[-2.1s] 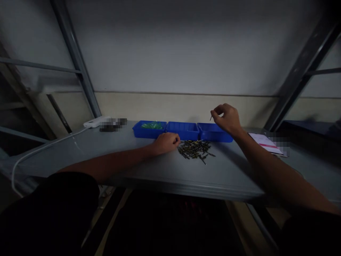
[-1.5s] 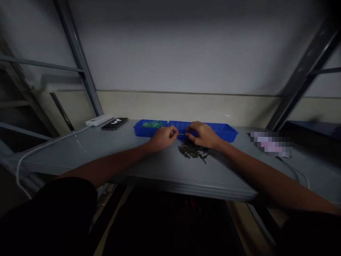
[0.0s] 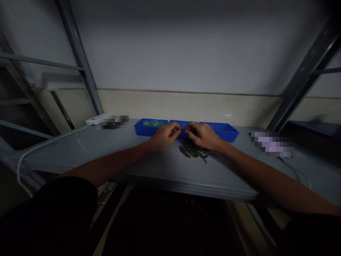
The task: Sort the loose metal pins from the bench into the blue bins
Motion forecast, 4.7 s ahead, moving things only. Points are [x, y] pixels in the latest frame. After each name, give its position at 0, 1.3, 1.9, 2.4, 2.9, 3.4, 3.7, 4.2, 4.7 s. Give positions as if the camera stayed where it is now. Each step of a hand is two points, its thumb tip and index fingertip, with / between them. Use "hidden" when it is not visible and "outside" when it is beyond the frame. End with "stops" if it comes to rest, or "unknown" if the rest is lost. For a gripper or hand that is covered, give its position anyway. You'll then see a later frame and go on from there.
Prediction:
small metal pin: [183, 129] [183, 128] [202, 114] [222, 114] hidden hidden hidden hidden hidden
left hand: [180, 132]/[180, 132] [180, 129]/[180, 132] [182, 139]/[183, 139] [183, 144]/[184, 145] [180, 145]/[180, 145] [176, 128]/[176, 131] [178, 130]/[179, 129] [179, 128]/[178, 133] [179, 129]/[179, 126]
right hand: [187, 132]/[186, 131] [188, 131]/[186, 130] [206, 111]/[206, 114] [224, 108]/[221, 110] [203, 118]/[202, 120] [186, 132]/[185, 133] [187, 131]/[187, 135] stops

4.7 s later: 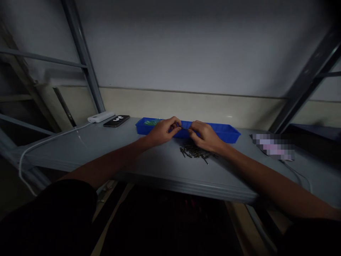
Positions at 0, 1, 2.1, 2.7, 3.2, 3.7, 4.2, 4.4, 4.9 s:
small metal pin: [185, 128] [184, 128] [183, 127] [214, 118] hidden hidden hidden hidden hidden
left hand: [180, 129]/[180, 126] [180, 128]/[180, 127] [179, 126]/[178, 130] [182, 148]/[185, 148] [181, 147]/[181, 148] [179, 131]/[178, 133] [180, 128]/[180, 130] [180, 130]/[180, 130] [179, 127]/[180, 130]
right hand: [190, 131]/[190, 136] [188, 131]/[191, 137] [189, 130]/[188, 132] [215, 111]/[215, 115] [217, 111]/[216, 115] [187, 134]/[187, 134] [189, 130]/[188, 132] stops

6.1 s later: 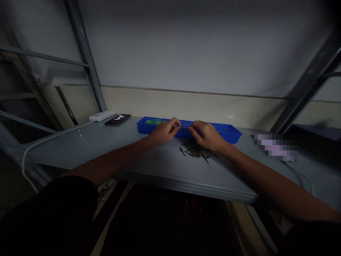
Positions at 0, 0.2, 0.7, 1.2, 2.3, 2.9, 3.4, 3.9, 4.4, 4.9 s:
left hand: [179, 128]/[180, 128] [179, 126]/[178, 129] [180, 130]/[181, 126] [180, 127]/[180, 132] [182, 145]/[180, 146] [180, 132]/[179, 136] [182, 131]/[182, 131] [182, 129]/[180, 133] [181, 129]/[182, 133] [181, 129]/[181, 129]
right hand: [190, 129]/[189, 132] [189, 131]/[188, 132] [190, 129]/[189, 131] [190, 130]/[190, 131] [218, 111]/[221, 120] [190, 136]/[187, 134] [189, 130]/[189, 131] stops

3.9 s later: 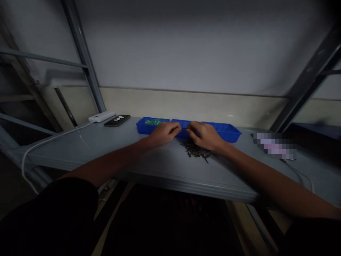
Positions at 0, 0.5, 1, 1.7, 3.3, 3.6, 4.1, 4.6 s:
small metal pin: [184, 129] [184, 128] [184, 128] [185, 127] hidden hidden [194, 136] [191, 134]
right hand: [188, 131]/[188, 131] [188, 130]/[189, 133] [189, 129]/[188, 130] [190, 128]/[189, 129] [204, 138]/[201, 142] [200, 142]/[199, 145] [201, 136]/[201, 138] [196, 134]/[196, 136]

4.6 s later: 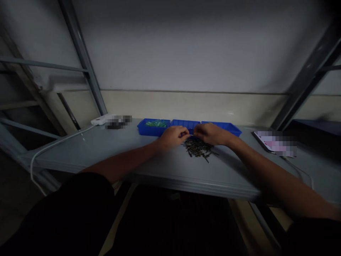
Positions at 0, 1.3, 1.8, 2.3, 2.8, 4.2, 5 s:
small metal pin: [192, 134] [184, 133] [190, 129] [194, 130] [194, 132] stops
left hand: [189, 135]/[188, 136] [182, 132]/[181, 134] [187, 129]/[187, 130] [190, 128]/[190, 129] [190, 132]/[189, 132] [188, 131]/[188, 134] [191, 134]/[190, 136]
right hand: [197, 134]/[196, 136] [202, 133]/[201, 127] [200, 128]/[198, 126] [202, 126]/[201, 131] [200, 135]/[197, 131] [211, 133]/[206, 132] [210, 130]/[206, 125]

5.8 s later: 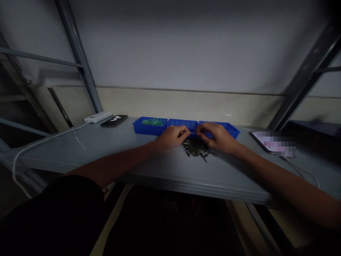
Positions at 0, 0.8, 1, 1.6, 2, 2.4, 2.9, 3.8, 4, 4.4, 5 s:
small metal pin: [193, 133] [193, 132] [193, 132] [211, 120] hidden hidden hidden hidden hidden hidden hidden
left hand: [189, 134]/[188, 136] [189, 133]/[188, 133] [188, 132]/[189, 135] [189, 136]/[188, 137] [189, 143]/[189, 143] [187, 146]/[188, 146] [187, 147]/[189, 145] [187, 139]/[190, 140] [187, 134]/[189, 135] stops
right hand: [199, 135]/[197, 134] [197, 135]/[196, 131] [199, 134]/[197, 133] [212, 119]/[211, 121] [216, 117]/[216, 121] [215, 118]/[215, 121] [215, 118]/[215, 122] [214, 119]/[214, 121] [208, 123]/[206, 125] [196, 137]/[195, 138] [198, 136]/[196, 136]

